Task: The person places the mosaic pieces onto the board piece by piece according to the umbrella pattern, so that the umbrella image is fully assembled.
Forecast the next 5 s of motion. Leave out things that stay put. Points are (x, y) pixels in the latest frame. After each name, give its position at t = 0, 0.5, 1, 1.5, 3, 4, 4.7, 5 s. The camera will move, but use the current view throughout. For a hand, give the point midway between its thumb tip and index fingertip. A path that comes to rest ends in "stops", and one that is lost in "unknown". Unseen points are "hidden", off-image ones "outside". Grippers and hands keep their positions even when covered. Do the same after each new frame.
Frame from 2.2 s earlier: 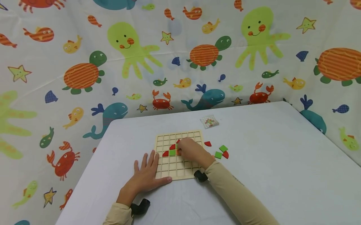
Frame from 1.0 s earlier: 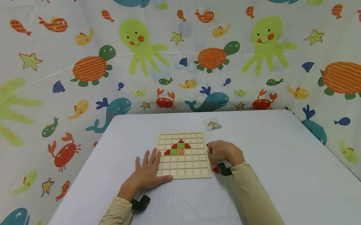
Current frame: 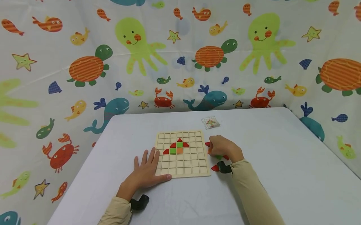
orange square tile: (210, 153) (204, 143) (192, 145) (188, 151) (212, 150) stops
green square tile: (225, 150) (225, 150) (225, 150) (225, 150) hidden (215, 144) (189, 148) (187, 150)
right hand: (208, 152) (201, 143) (187, 145) (184, 150) (209, 150) (213, 143) (185, 146) (184, 149)

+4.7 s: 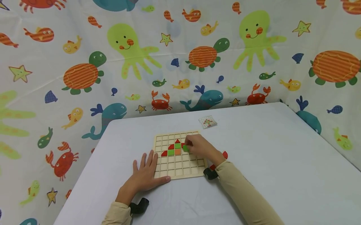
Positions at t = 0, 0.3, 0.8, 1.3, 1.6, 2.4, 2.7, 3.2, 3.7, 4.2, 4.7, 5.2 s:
red quarter-circle tile: (207, 143) (207, 143) (207, 143) (207, 143) (207, 143) (206, 142) (206, 140) (202, 138) (191, 145) (191, 151) stops
right hand: (183, 147) (182, 150) (182, 151) (198, 140) (202, 145) (203, 141) (205, 139) (200, 136) (189, 145) (190, 151) (190, 152) (205, 147)

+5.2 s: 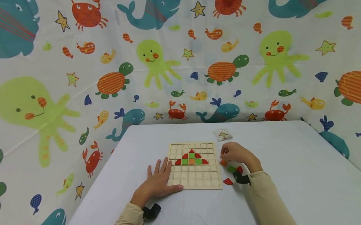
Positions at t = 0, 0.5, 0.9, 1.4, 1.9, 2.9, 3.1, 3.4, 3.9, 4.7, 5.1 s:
green square tile: (231, 169) (231, 169) (230, 166) (231, 160) (223, 155) (195, 164) (193, 167) stops
right hand: (219, 159) (227, 167) (229, 167) (229, 161) (221, 153) (193, 163) (191, 166) (189, 168) (200, 159) (215, 159) (217, 161)

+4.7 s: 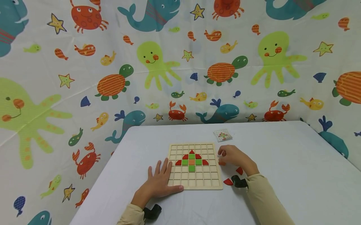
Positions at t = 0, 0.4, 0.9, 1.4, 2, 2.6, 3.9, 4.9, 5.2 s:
orange square tile: (222, 162) (221, 162) (222, 161) (221, 160) (216, 157) (208, 160) (193, 175) stops
right hand: (216, 159) (217, 162) (218, 163) (216, 159) (212, 156) (204, 158) (189, 173) (207, 167) (229, 167)

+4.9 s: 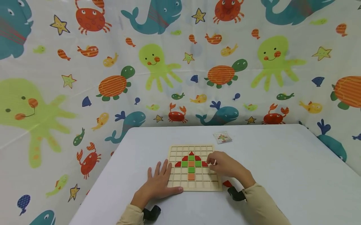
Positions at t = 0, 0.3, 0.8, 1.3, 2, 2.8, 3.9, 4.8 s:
red quarter-circle tile: (238, 173) (238, 173) (238, 173) (233, 172) (207, 168) (191, 183) stops
right hand: (206, 168) (228, 168) (237, 171) (229, 170) (203, 167) (187, 183) (217, 178) unknown

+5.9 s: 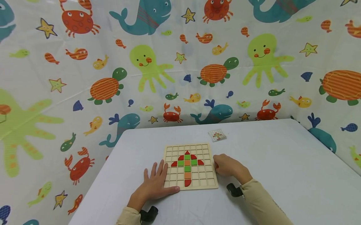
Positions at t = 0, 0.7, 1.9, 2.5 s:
red quarter-circle tile: (217, 171) (194, 166) (180, 184) (179, 183)
right hand: (214, 169) (190, 167) (179, 185) (176, 186)

